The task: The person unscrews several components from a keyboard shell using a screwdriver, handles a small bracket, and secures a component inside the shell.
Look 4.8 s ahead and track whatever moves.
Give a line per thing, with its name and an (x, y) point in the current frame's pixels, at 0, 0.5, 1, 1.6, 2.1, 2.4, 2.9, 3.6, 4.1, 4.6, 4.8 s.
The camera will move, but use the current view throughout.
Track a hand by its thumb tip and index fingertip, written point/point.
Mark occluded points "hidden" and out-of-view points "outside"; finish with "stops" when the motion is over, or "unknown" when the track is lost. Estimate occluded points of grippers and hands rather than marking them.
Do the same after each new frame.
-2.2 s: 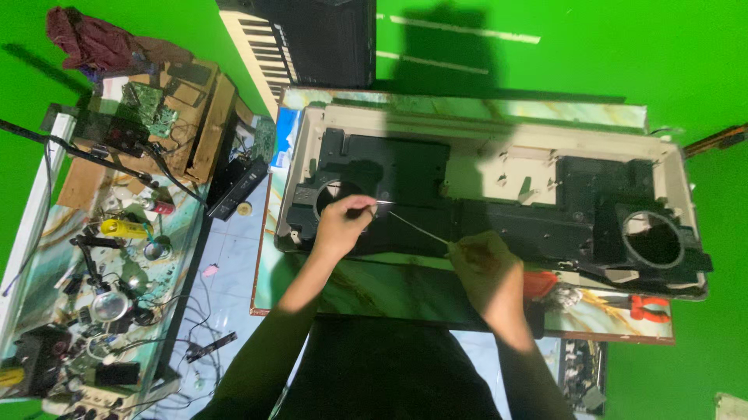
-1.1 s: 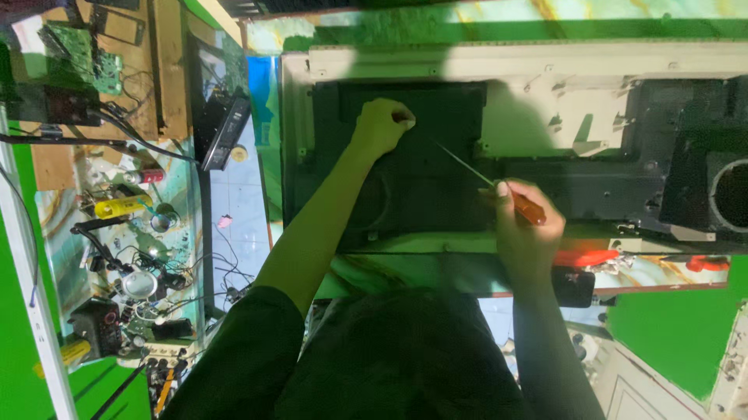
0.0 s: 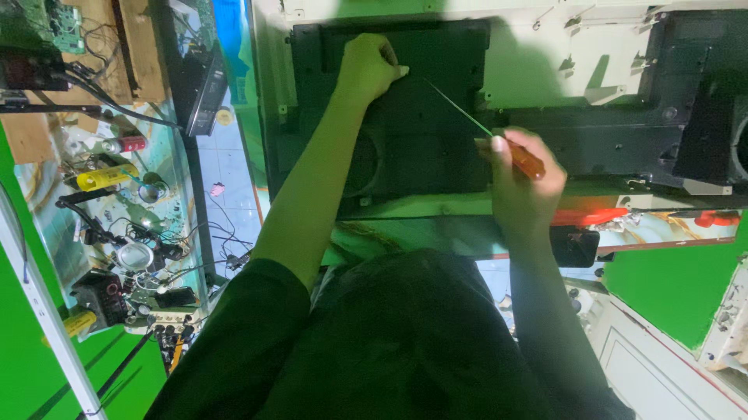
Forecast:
orange-handled screwdriver: (493, 136) (462, 124) (450, 119) (453, 111) (456, 99) (458, 98) (462, 97) (454, 103) (452, 103) (455, 99) (455, 94)
right hand: (497, 139)/(501, 133) (460, 135)/(467, 125) (449, 131)/(455, 121) (450, 121)/(457, 109) (455, 109)/(463, 92) (455, 107)/(463, 95) (460, 109)/(470, 100) (454, 111)/(460, 96) (451, 112)/(458, 96) (454, 105)/(459, 94) (455, 100)/(462, 91)

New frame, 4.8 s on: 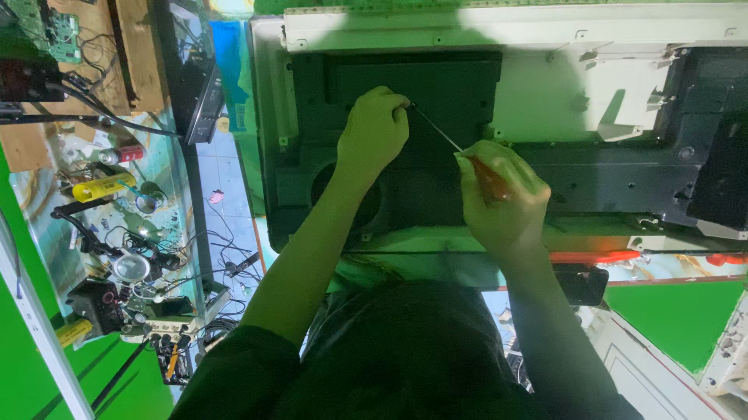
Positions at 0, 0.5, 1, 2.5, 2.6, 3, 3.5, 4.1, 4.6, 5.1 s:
orange-handled screwdriver: (464, 154) (466, 150) (470, 152) (489, 153) (487, 157) (466, 161) (463, 156) (401, 180) (382, 176) (382, 157)
small black bracket: (410, 105) (412, 103) (413, 106) hidden hidden hidden hidden hidden (432, 123) (422, 111)
left hand: (399, 108)/(404, 102) (397, 105)/(404, 99) (397, 106)/(402, 100) (413, 71)/(407, 62) (412, 71)/(407, 66) (414, 89)/(406, 82) (398, 113)/(405, 116) (387, 127)/(391, 127) (424, 126)/(427, 115) (399, 81)/(415, 87)
right hand: (463, 159)/(471, 152) (468, 158)/(475, 152) (470, 157)/(479, 153) (488, 161)/(504, 153) (489, 163)/(499, 157) (466, 172)/(474, 156) (472, 181)/(468, 164) (393, 231)/(398, 195) (437, 135)/(438, 117) (427, 107)/(426, 99)

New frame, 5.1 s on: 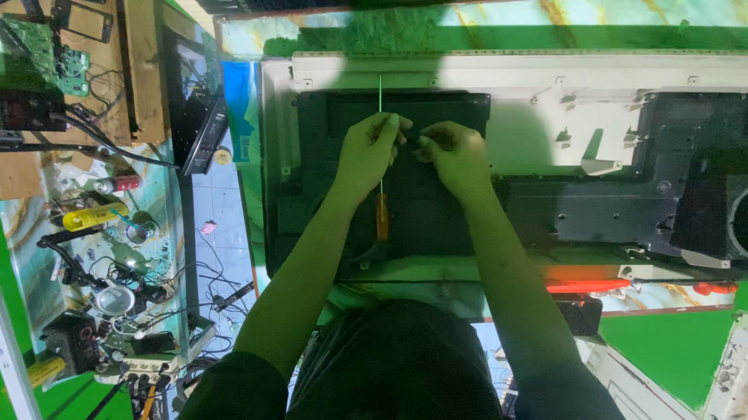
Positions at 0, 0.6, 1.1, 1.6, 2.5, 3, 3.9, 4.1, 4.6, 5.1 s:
orange-handled screwdriver: (381, 189) (350, 166) (345, 164) (345, 164) (353, 161) (353, 160) (426, 211) (476, 194) (497, 191) (484, 197)
left hand: (398, 120)/(412, 126) (363, 107)/(383, 107) (348, 103)/(373, 96) (344, 107)/(368, 93) (351, 109)/(375, 95) (352, 109)/(372, 101) (421, 136)/(440, 132) (418, 158)/(436, 138) (401, 148)/(399, 112) (412, 157)/(408, 112)
right hand: (423, 144)/(422, 136) (413, 145)/(413, 138) (420, 146)/(422, 131) (408, 158)/(413, 138) (404, 161)/(414, 138) (405, 158)/(414, 137) (416, 225)/(420, 198) (477, 218)/(487, 202) (503, 208)/(511, 191) (488, 211)/(494, 193)

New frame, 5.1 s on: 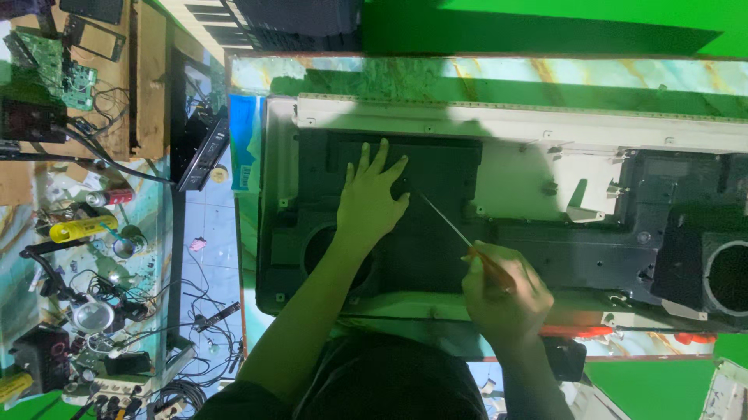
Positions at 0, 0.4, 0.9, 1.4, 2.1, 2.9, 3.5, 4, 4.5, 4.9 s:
orange-handled screwdriver: (471, 246) (463, 242) (458, 238) (450, 238) (442, 226) (421, 185) (418, 190) (412, 203) hidden hidden
left hand: (405, 198)/(403, 157) (405, 197)/(403, 157) (410, 193)/(404, 158) (412, 192)/(403, 159) (410, 195)/(411, 169) (413, 186)/(418, 175) (412, 190)/(420, 183) (411, 201)/(421, 184) (418, 210)/(420, 188) (414, 218)/(423, 196)
right hand: (474, 260)/(480, 243) (462, 252)/(467, 236) (459, 252)/(465, 235) (450, 253)/(456, 236) (438, 239)/(446, 220) (427, 195)/(420, 168) (420, 193)/(439, 187) (413, 207)/(429, 201) (415, 224)/(411, 207) (423, 239)/(419, 213)

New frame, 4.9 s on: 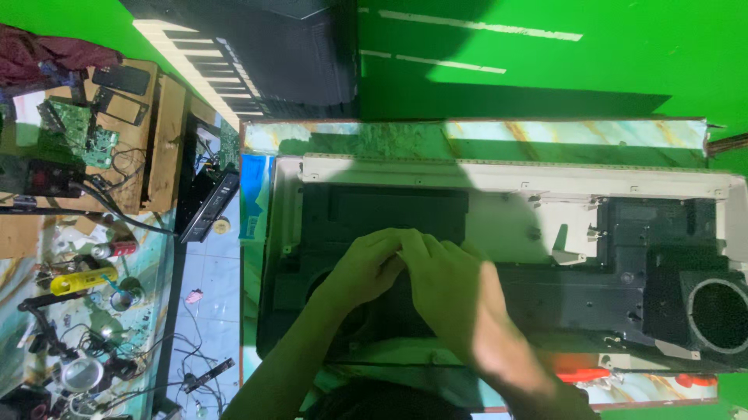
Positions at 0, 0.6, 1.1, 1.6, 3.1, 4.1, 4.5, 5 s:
orange-handled screwdriver: hidden hidden hidden hidden hidden (418, 247) (414, 246) (370, 244)
left hand: (409, 259)/(417, 239) (414, 255)/(423, 236) (421, 254)/(431, 235) (420, 254)/(426, 240) (418, 263)/(424, 248) (418, 248)/(425, 232) (418, 248)/(423, 232) (392, 262)/(393, 250)
right hand: (417, 276)/(412, 253) (420, 271)/(408, 244) (436, 271)/(425, 236) (431, 258)/(426, 242) (411, 283)/(415, 253) (431, 258)/(425, 231) (423, 256)/(421, 229) (431, 282)/(439, 281)

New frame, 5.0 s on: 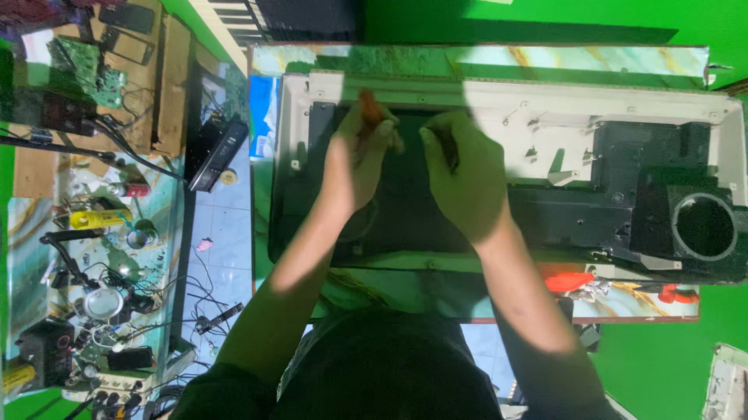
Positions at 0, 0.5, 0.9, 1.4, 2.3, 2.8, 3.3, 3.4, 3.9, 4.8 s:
orange-handled screwdriver: (370, 112) (335, 244) (399, 333) (537, 402) (545, 314) (548, 312) (540, 303) (543, 310) (523, 351) outside
small black bracket: hidden (428, 278) (478, 381) hidden hidden hidden hidden hidden hidden outside
left hand: (391, 129)/(392, 119) (364, 256)/(357, 261) (424, 353)/(415, 346) outside/(549, 406) (544, 319)/(536, 317) (548, 318)/(532, 332) (535, 315)/(535, 308) (541, 321)/(537, 319) (525, 354)/(530, 343) outside
right hand: (425, 133)/(433, 133) (440, 268)/(438, 262) (491, 384)/(488, 369) outside (556, 320)/(558, 313) (544, 307)/(543, 304) (544, 307)/(545, 306) (542, 314)/(545, 310) (564, 380)/(570, 366) outside

